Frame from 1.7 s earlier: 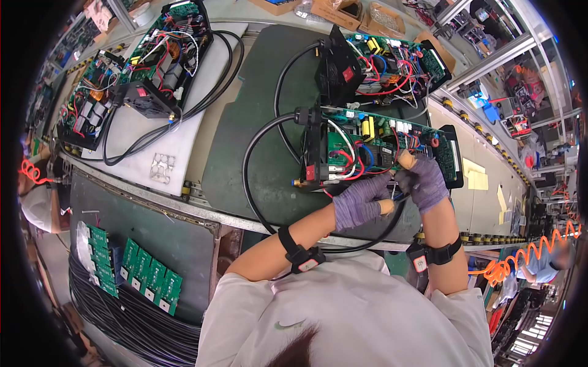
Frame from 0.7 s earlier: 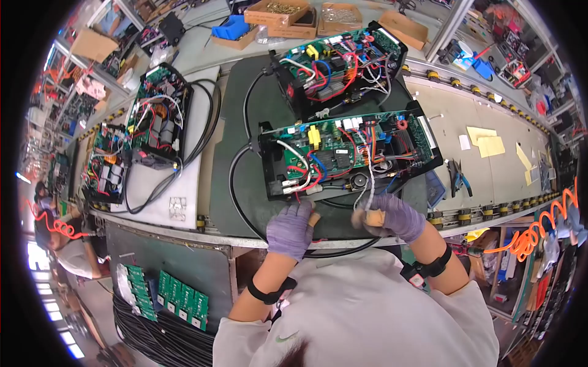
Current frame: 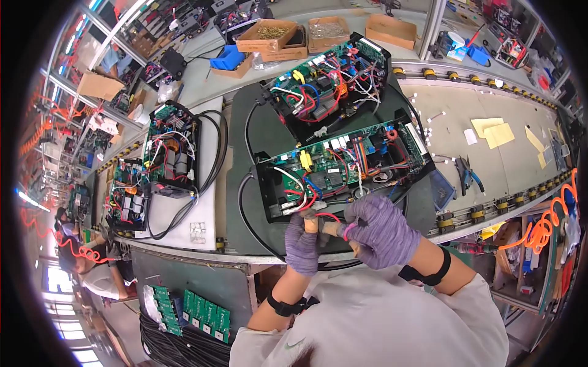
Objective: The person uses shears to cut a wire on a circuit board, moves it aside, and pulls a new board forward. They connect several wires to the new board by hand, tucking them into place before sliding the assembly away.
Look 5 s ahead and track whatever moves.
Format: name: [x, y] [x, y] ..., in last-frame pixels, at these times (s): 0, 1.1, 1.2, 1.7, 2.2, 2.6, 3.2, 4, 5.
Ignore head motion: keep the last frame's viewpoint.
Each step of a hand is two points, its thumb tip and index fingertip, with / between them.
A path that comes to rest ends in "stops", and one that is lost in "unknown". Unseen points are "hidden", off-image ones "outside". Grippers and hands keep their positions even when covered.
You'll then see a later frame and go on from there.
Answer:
left hand: [311, 215]/[313, 208] [332, 229]/[340, 227] [335, 226]/[341, 223] [335, 175]/[332, 152] [341, 186]/[329, 159] [350, 172]/[335, 163] [361, 242]/[351, 222] [333, 212]/[354, 183] [353, 220]/[358, 180]
right hand: [351, 240]/[346, 235] [352, 227]/[341, 219] [354, 223]/[345, 217] [374, 180]/[362, 167] [367, 170]/[357, 161] [361, 165]/[357, 156] [353, 169]/[350, 163] [351, 170]/[344, 162] [351, 169]/[345, 162]

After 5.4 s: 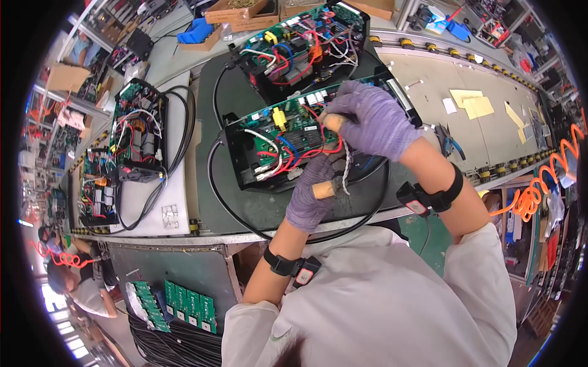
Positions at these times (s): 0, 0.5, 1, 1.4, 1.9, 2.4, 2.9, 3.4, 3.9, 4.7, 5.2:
left hand: [334, 184]/[333, 146] [333, 186]/[331, 152] [312, 214]/[308, 194] [320, 216]/[320, 197] [320, 207]/[315, 188] [300, 189]/[278, 170] [298, 201]/[285, 173] [297, 202]/[280, 175] [310, 200]/[307, 186] [259, 211]/[254, 200] [271, 192]/[250, 167]
right hand: [332, 123]/[330, 113] [341, 187]/[335, 170] [374, 177]/[369, 158] [385, 178]/[386, 168] [379, 199]/[377, 190] [324, 197]/[322, 176] [300, 184]/[293, 177] [299, 201]/[294, 188] [323, 203]/[308, 189] [407, 152]/[407, 148] [397, 141]/[405, 110]

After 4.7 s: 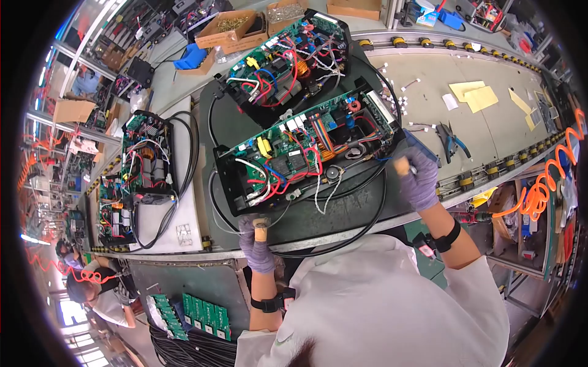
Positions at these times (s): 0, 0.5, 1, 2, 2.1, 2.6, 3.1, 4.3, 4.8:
open black chassis with circuit board and attached wiring: [307, 150] [307, 150] [304, 156] [328, 172] [329, 175] [330, 186] [333, 188] [337, 186] [330, 179]
left hand: [259, 229]/[254, 219] [270, 211]/[250, 188] [256, 218]/[240, 186] [264, 191]/[241, 169] [268, 201]/[240, 176] [277, 221]/[241, 197] [281, 229]/[245, 206] [279, 231]/[244, 207] [271, 205]/[249, 182]
right hand: [396, 164]/[398, 159] [386, 152]/[392, 119] [388, 149]/[392, 115] [385, 131]/[387, 116] [392, 139]/[393, 119] [389, 180]/[382, 166] [404, 174]/[404, 164] [403, 184]/[403, 175] [381, 143]/[384, 129]

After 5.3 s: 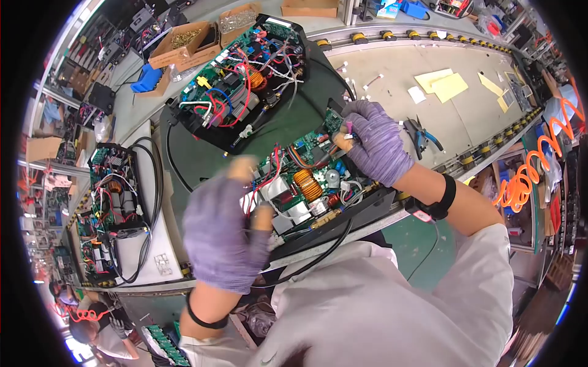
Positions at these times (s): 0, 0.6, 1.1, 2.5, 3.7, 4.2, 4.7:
left hand: [262, 208]/[245, 158] [336, 187]/[332, 174] [308, 164]/[308, 151] [286, 228]/[282, 193] [305, 199]/[305, 192] [278, 223]/[267, 206] [282, 233]/[271, 223]
right hand: [340, 139]/[349, 127] [343, 138]/[348, 123] [338, 142]/[344, 122] [350, 176]/[343, 167] [325, 202]/[313, 184] [356, 177]/[354, 168] [351, 177]/[353, 165]

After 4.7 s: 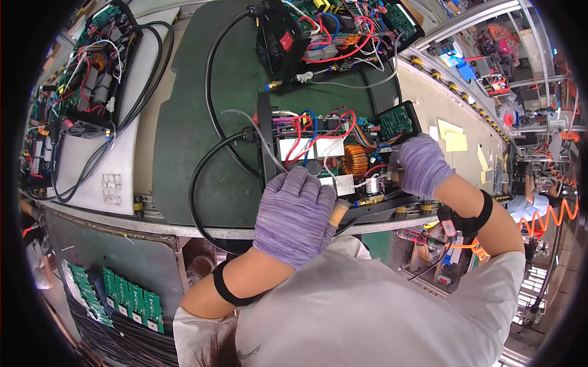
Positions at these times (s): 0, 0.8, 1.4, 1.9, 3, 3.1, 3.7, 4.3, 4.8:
left hand: [336, 208]/[326, 192] [338, 209]/[326, 191] [336, 209]/[327, 187] [334, 209]/[329, 188] [337, 208]/[329, 192] [337, 208]/[329, 192] [336, 207]/[332, 190] [411, 167]/[416, 137] [430, 143]/[413, 150]
right hand: [396, 178]/[400, 168] [399, 172]/[398, 168] [398, 167]/[396, 166] [389, 156]/[392, 157] [408, 147]/[410, 142] [410, 139]/[413, 135] [413, 172]/[414, 162] [422, 155]/[416, 146] [425, 152]/[430, 141]

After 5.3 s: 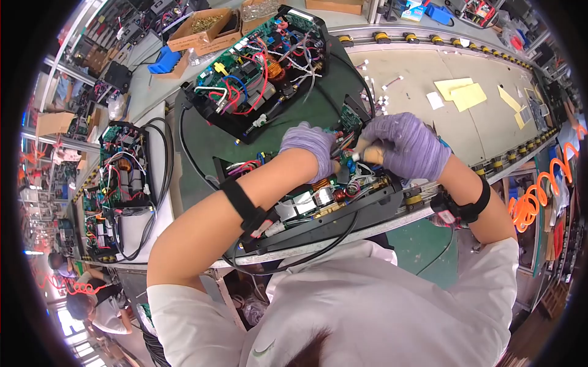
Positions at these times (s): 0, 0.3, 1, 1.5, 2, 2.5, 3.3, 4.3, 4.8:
left hand: [335, 166]/[322, 147] [315, 139]/[308, 129] [306, 172]/[303, 154] [320, 172]/[311, 163] [303, 162]/[314, 150] [275, 175]/[283, 144] [257, 223]/[262, 200] [254, 222]/[258, 200] [250, 220]/[253, 196]
right hand: [368, 154]/[361, 147] [359, 161]/[357, 153] [334, 159]/[338, 149] [340, 159]/[338, 150] [358, 156]/[353, 150] [347, 149]/[350, 148] [351, 155]/[350, 151] [335, 156]/[333, 150] [335, 171]/[328, 162]

